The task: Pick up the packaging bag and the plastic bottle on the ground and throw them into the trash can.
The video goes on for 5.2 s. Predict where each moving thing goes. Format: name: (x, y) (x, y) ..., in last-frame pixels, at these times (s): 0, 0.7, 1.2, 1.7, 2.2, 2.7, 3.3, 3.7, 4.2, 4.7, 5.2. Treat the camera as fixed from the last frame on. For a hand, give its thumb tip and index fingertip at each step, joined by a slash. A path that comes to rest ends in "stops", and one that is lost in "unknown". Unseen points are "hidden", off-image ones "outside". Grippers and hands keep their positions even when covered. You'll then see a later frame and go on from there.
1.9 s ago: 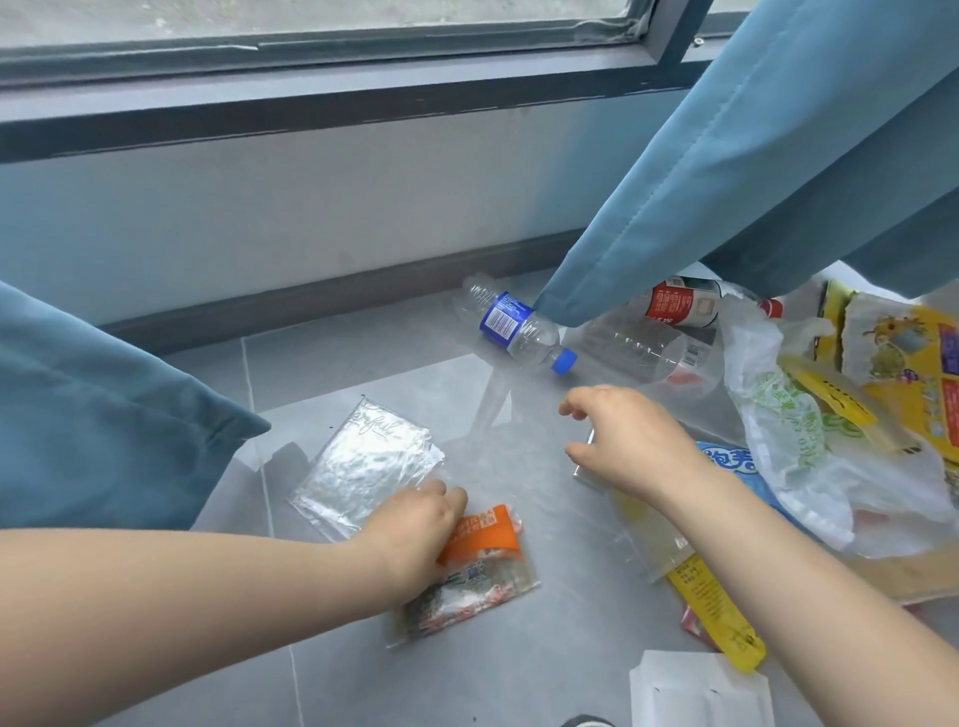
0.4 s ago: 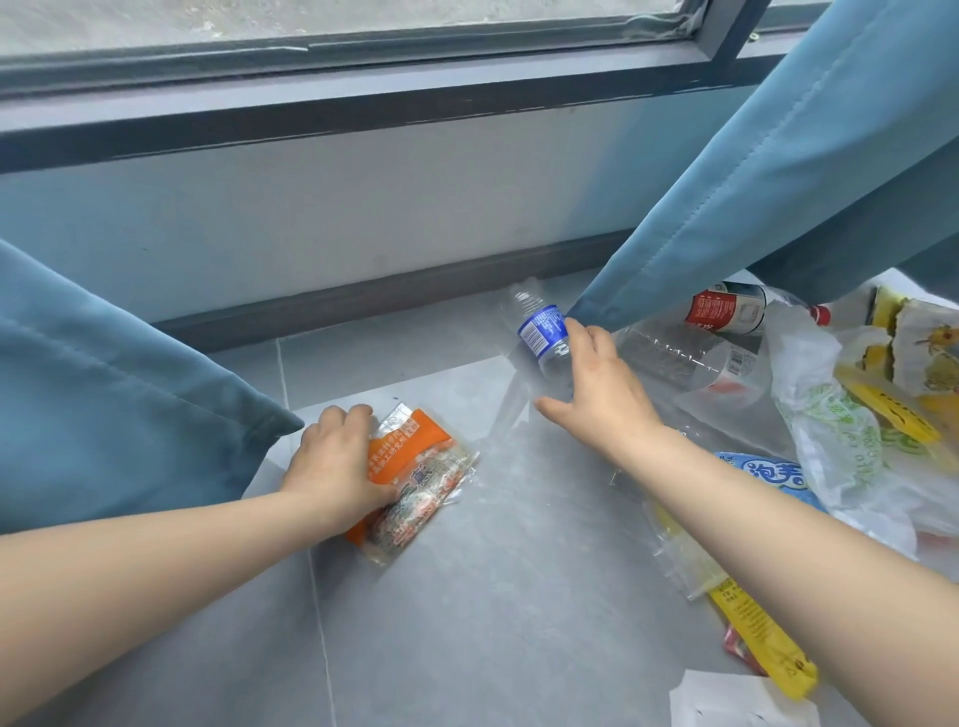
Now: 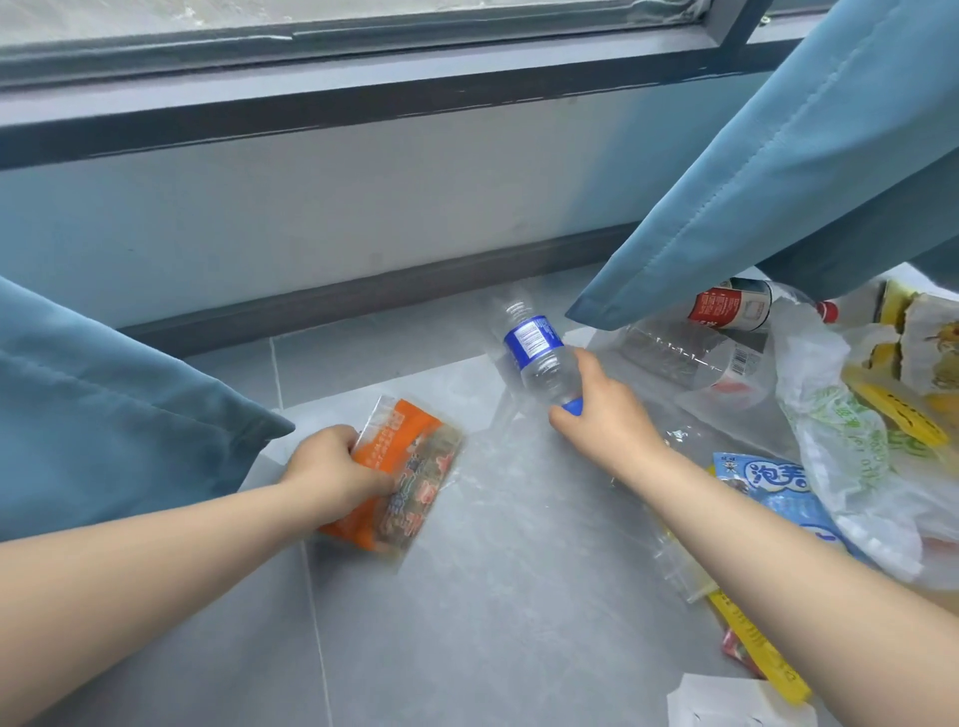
orange and silver snack wrappers: (393, 480) (441, 427) (678, 174) hidden hidden hidden hidden hidden hidden outside outside
clear bottle with blue cap and label: (539, 352) (650, 315) hidden hidden hidden hidden hidden hidden hidden hidden outside
left hand: (395, 481)/(370, 467) (446, 327)/(419, 308) unknown
right hand: (561, 406)/(568, 344) (698, 292)/(723, 282) unknown

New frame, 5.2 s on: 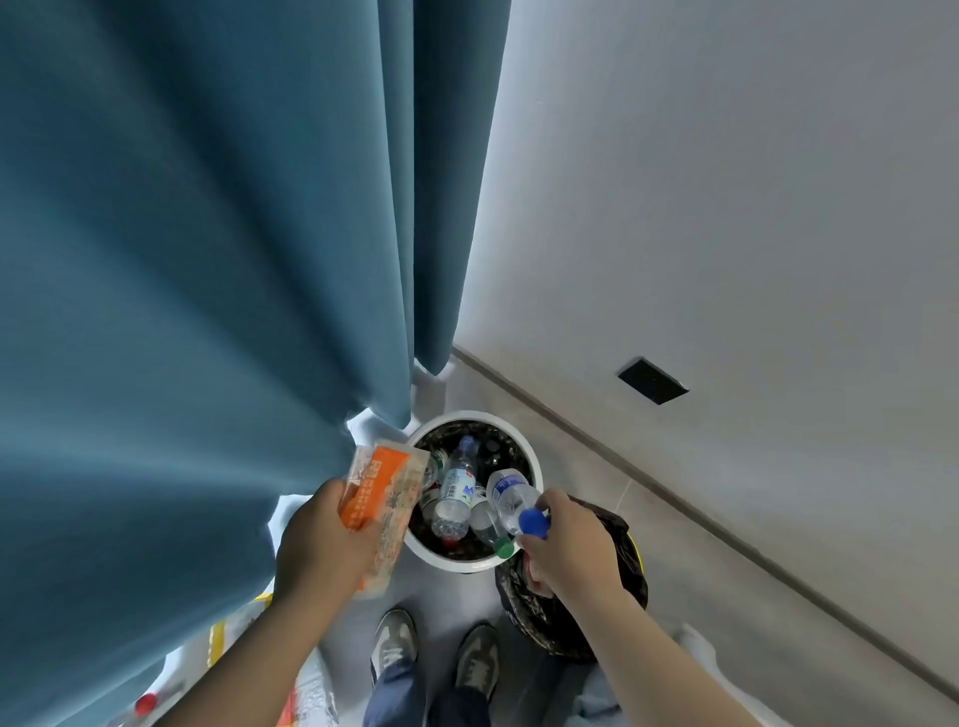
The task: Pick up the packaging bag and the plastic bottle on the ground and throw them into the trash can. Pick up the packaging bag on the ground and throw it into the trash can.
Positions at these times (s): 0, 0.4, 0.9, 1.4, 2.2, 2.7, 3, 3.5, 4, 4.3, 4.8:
orange and silver snack wrappers: (381, 510) (390, 505) (406, 503) (471, 543) (573, 589) (537, 541) (537, 541) (537, 541) (537, 541) (537, 541) hidden
clear bottle with blue cap and label: (514, 499) (492, 501) (487, 507) (480, 501) (469, 491) stops
left hand: (370, 511)/(361, 512) (384, 494)/(377, 494) (404, 491)/(397, 487) (475, 529)/(473, 517) (521, 561)/(529, 539) (509, 550)/(519, 531) (508, 547)/(515, 526) (486, 567)/(487, 525) (320, 668)/(313, 587) outside unknown
right hand: (520, 529)/(535, 512) (495, 518)/(505, 504) (493, 532)/(495, 517) (509, 540)/(512, 539) (599, 585)/(608, 590) (576, 569)/(584, 558) (575, 571)/(578, 552) (581, 563)/(570, 525) (521, 626)/(480, 546) outside/(310, 694) unknown

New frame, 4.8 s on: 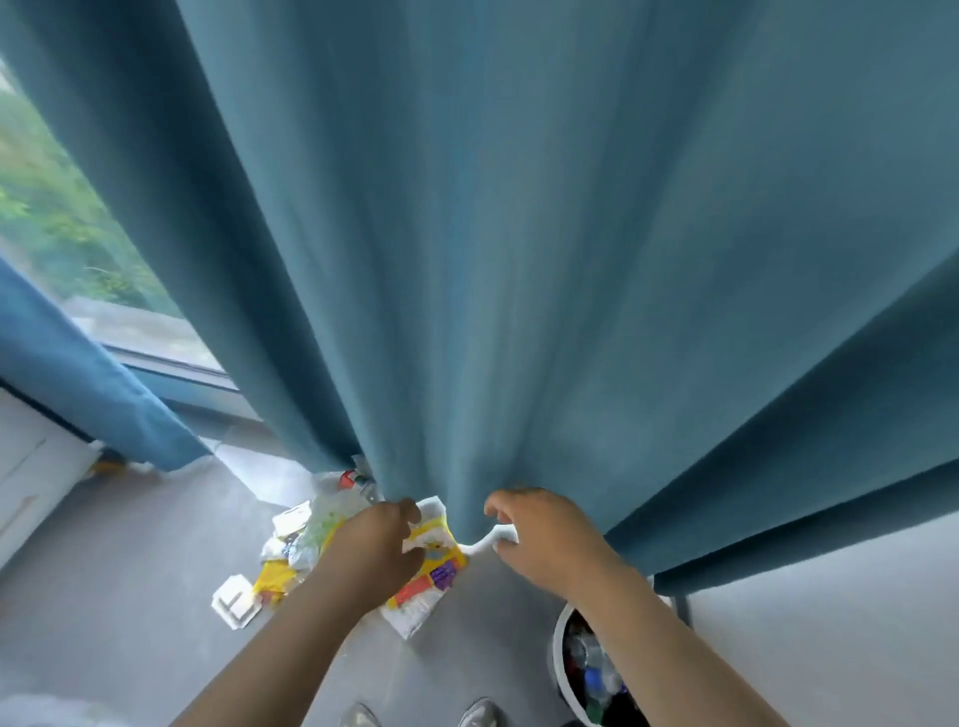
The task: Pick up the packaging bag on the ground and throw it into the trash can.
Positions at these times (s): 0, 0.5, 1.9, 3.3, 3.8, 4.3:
white plastic bag with yellow pouch: (333, 528) (333, 528) (333, 528) (333, 528) (329, 568) (350, 563)
left hand: (426, 540)/(423, 509) (180, 568)/(182, 539) (236, 540)/(226, 536) (262, 605)/(252, 608) (298, 577)/(286, 580) (322, 563)/(307, 558)
right hand: (495, 531)/(483, 505) (266, 523)/(256, 510) (274, 486)/(259, 488) (302, 556)/(291, 552) (346, 550)/(313, 531) (370, 550)/(332, 532)

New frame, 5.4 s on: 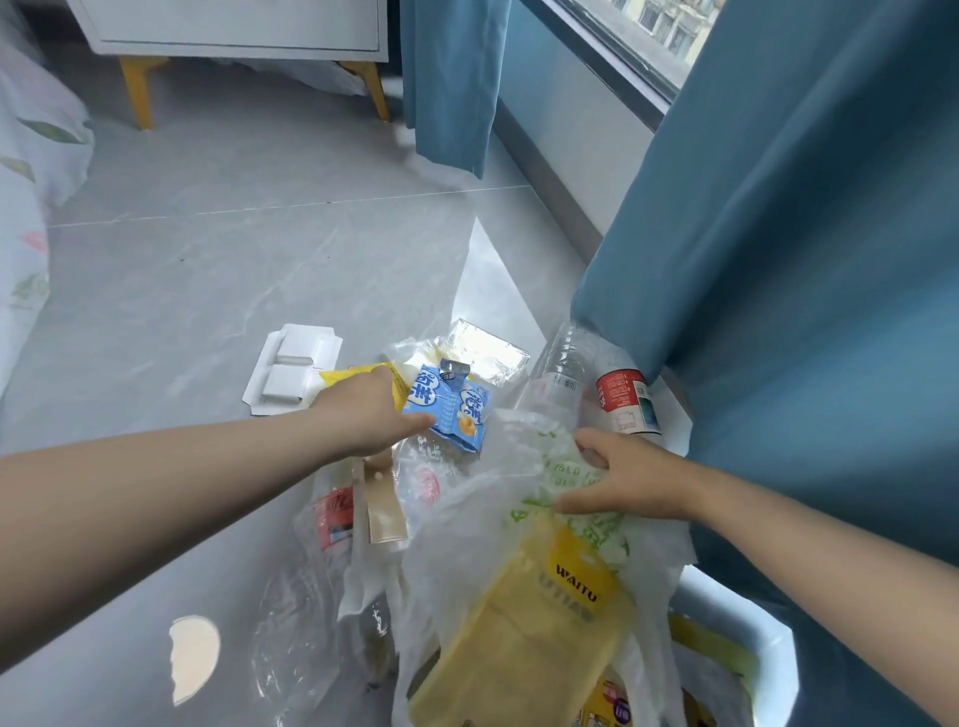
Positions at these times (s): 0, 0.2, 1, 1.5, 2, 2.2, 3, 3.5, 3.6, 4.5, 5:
blue snack bag with clear wrapper: (447, 408) (446, 407) (457, 415) (438, 402) (427, 382) (421, 374) (398, 216) outside hidden hidden hidden
white plastic bag with yellow pouch: (539, 585) (530, 597) (522, 609) (525, 602) (535, 579) (543, 574) (606, 289) hidden hidden hidden hidden
left hand: (434, 413)/(393, 399) (440, 411)/(390, 427) (456, 431)/(394, 418) (428, 444)/(410, 435) (414, 437)/(410, 422) (412, 434)/(410, 418) (383, 221)/(351, 229) unknown
right hand: (549, 504)/(550, 459) (539, 567)/(539, 468) (534, 566)/(539, 552) (549, 542)/(551, 532) (562, 515)/(552, 500) (564, 507)/(552, 495) (671, 236)/(675, 243) unknown

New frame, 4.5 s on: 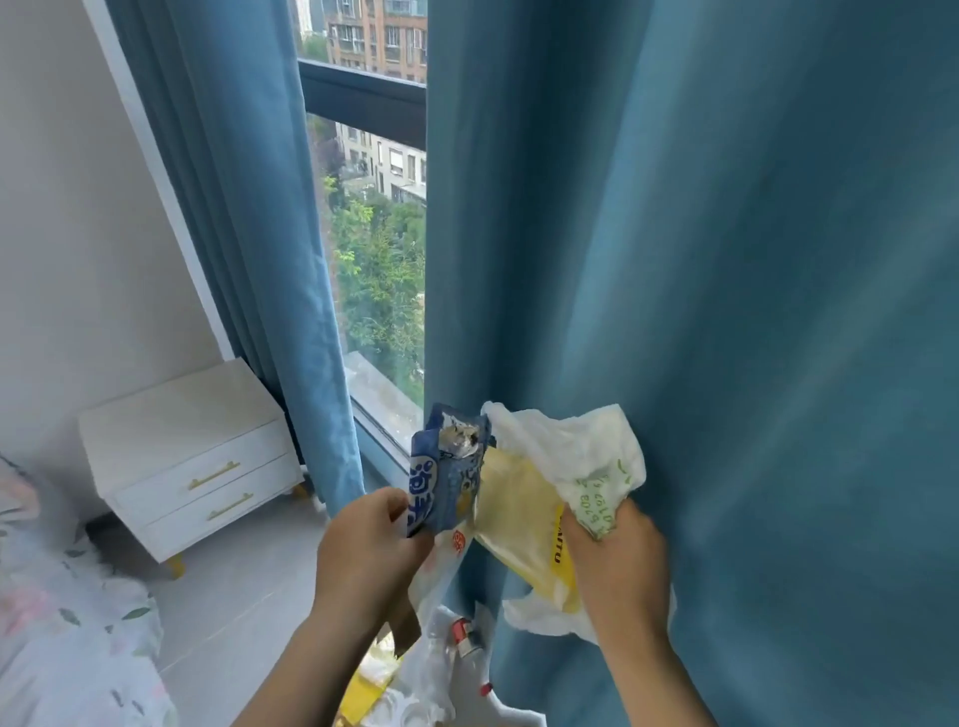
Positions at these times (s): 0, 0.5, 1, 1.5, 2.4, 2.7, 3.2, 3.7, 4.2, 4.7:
blue snack bag with clear wrapper: (447, 477) (571, 456) (709, 612) outside outside outside outside outside outside outside
white plastic bag with yellow pouch: (551, 507) (668, 507) outside outside hidden hidden outside outside outside outside
left hand: (438, 508)/(421, 517) (550, 484)/(531, 486) (641, 614)/(608, 598) outside unknown
right hand: (570, 503)/(581, 521) (692, 515)/(701, 541) outside unknown

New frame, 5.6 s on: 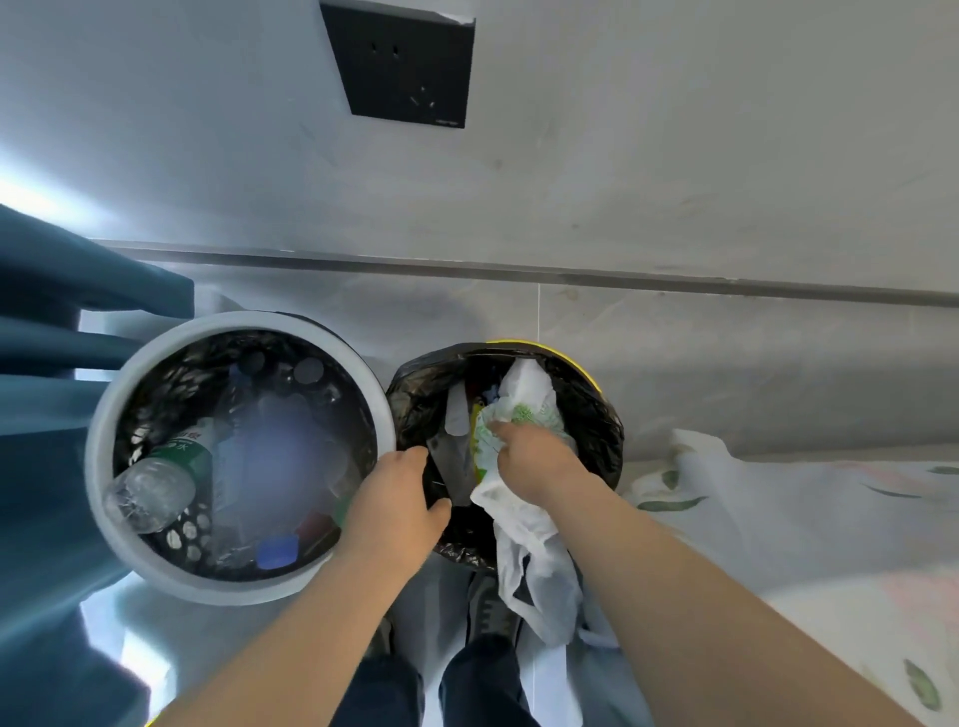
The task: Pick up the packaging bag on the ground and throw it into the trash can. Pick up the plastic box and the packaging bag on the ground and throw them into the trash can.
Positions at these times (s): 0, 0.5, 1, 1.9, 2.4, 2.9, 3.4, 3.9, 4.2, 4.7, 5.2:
left hand: (447, 487)/(428, 448) (442, 486)/(427, 446) (436, 504)/(424, 451) (369, 585)/(366, 516) unknown
right hand: (511, 448)/(488, 415) (486, 442)/(504, 417) (489, 538)/(484, 470) (480, 554)/(495, 495) unknown

